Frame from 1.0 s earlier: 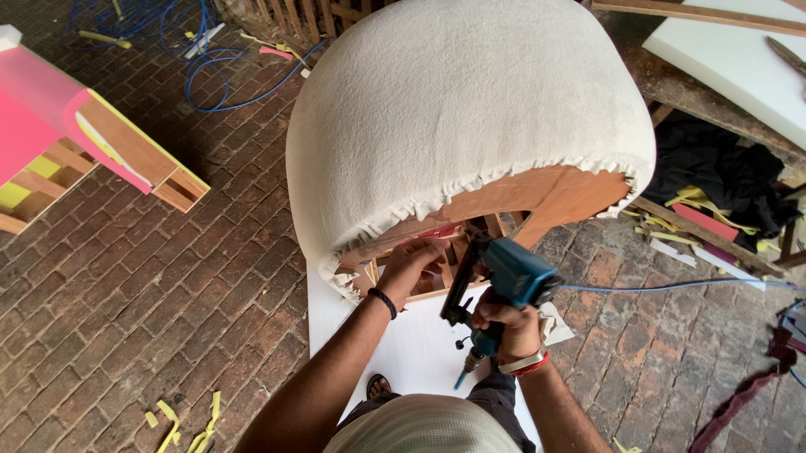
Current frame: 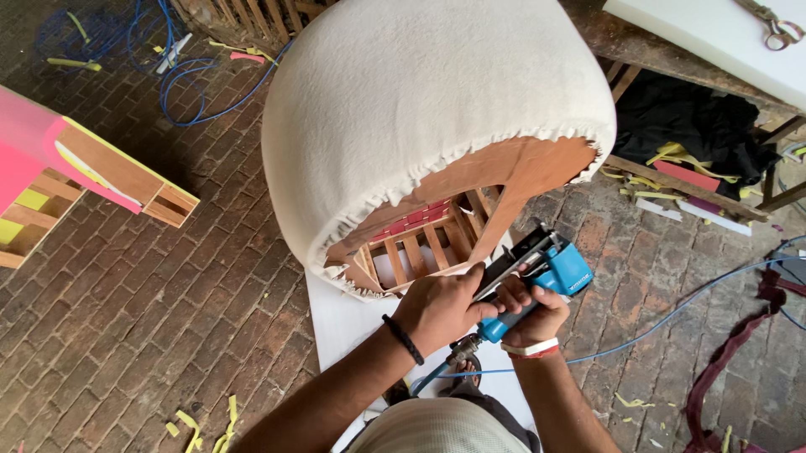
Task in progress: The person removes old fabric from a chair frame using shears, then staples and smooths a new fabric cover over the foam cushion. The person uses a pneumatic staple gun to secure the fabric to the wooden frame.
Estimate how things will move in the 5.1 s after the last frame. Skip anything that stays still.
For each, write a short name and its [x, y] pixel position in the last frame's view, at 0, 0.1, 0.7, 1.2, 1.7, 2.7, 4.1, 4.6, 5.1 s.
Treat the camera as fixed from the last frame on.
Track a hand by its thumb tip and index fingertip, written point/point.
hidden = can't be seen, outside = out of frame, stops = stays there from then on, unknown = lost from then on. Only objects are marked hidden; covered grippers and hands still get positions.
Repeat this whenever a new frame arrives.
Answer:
blue pneumatic staple gun: [535, 279] [555, 276] [673, 302] [778, 232] outside outside outside outside outside
left hand: [495, 320]/[486, 263] [511, 335]/[503, 270] [659, 308]/[651, 311] [739, 212]/[724, 222] [754, 86]/[793, 102] outside outside outside outside
right hand: [540, 290]/[523, 270] [561, 289]/[543, 270] [658, 320]/[640, 320] [766, 249]/[745, 227] outside outside outside/[685, 2] outside outside

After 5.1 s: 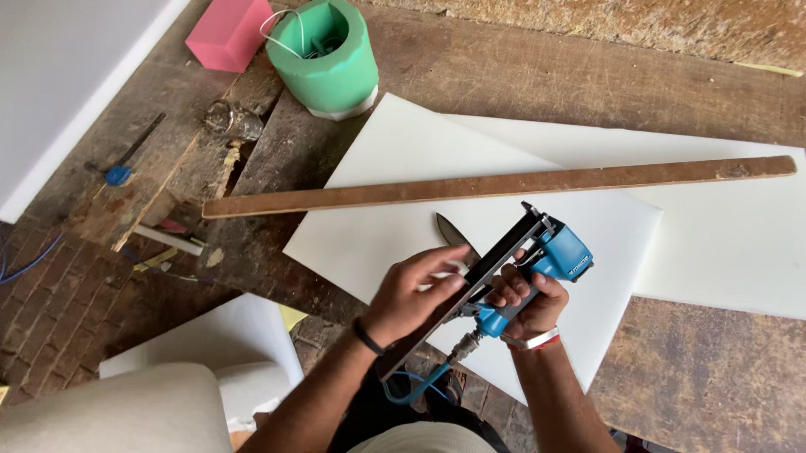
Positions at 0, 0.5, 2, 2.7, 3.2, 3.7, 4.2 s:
blue pneumatic staple gun: [535, 262] [385, 268] hidden hidden hidden hidden hidden
left hand: [458, 281]/[467, 264] [325, 308]/[361, 290] outside outside outside outside outside
right hand: [537, 274]/[518, 254] [387, 293]/[360, 282] [335, 305]/[328, 299] outside outside outside outside

